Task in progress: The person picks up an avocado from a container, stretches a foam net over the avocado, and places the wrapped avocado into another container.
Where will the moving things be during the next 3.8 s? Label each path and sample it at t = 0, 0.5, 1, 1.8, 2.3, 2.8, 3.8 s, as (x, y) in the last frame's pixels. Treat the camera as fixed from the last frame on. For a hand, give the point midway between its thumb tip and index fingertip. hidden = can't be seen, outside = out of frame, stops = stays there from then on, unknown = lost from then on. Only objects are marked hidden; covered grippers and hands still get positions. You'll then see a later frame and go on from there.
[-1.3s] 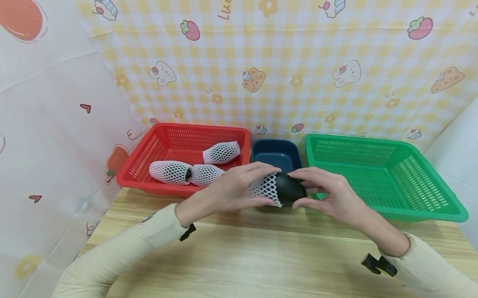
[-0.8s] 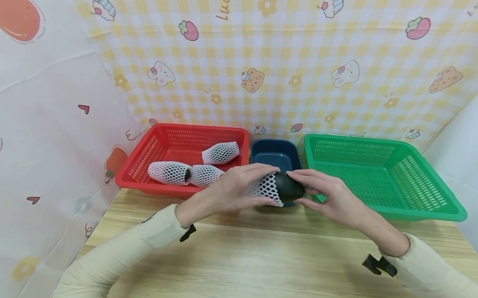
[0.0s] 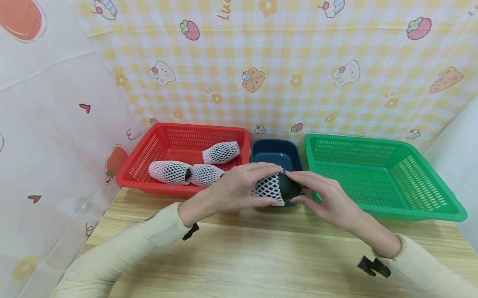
right hand: (289, 189) (286, 189) (284, 190) (284, 186) (279, 187) stops

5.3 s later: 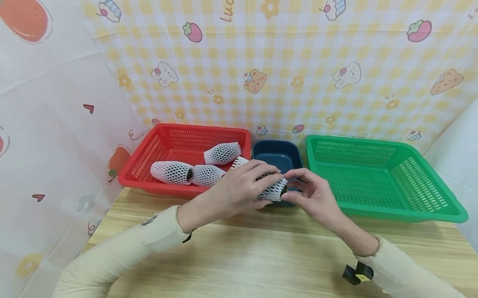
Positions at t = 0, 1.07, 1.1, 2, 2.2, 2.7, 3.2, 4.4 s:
dark green avocado: (269, 185) (263, 179) (263, 179) (263, 180) (263, 180) (263, 180) (264, 180) (260, 189)
left hand: (276, 192) (272, 187) (273, 187) (273, 188) (272, 188) (273, 185) (279, 188) (254, 191)
right hand: (282, 188) (280, 183) (280, 183) (281, 184) (279, 182) (267, 178) (264, 177) (266, 184)

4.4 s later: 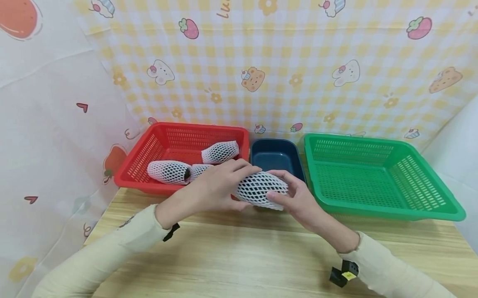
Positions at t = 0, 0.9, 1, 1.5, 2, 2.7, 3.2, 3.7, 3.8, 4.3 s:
dark green avocado: (258, 189) (254, 193) (251, 193) (231, 179) (215, 168) (194, 150) (187, 146) (185, 148) (185, 148) hidden
white foam net sleeve: (260, 190) (255, 194) (252, 193) (233, 180) (217, 168) (196, 150) (188, 146) (187, 148) (188, 148) hidden
left hand: (252, 191) (246, 195) (243, 194) (224, 183) (209, 169) (187, 153) (181, 147) stops
right hand: (264, 184) (261, 191) (263, 193) (301, 190) (321, 205) (325, 208) stops

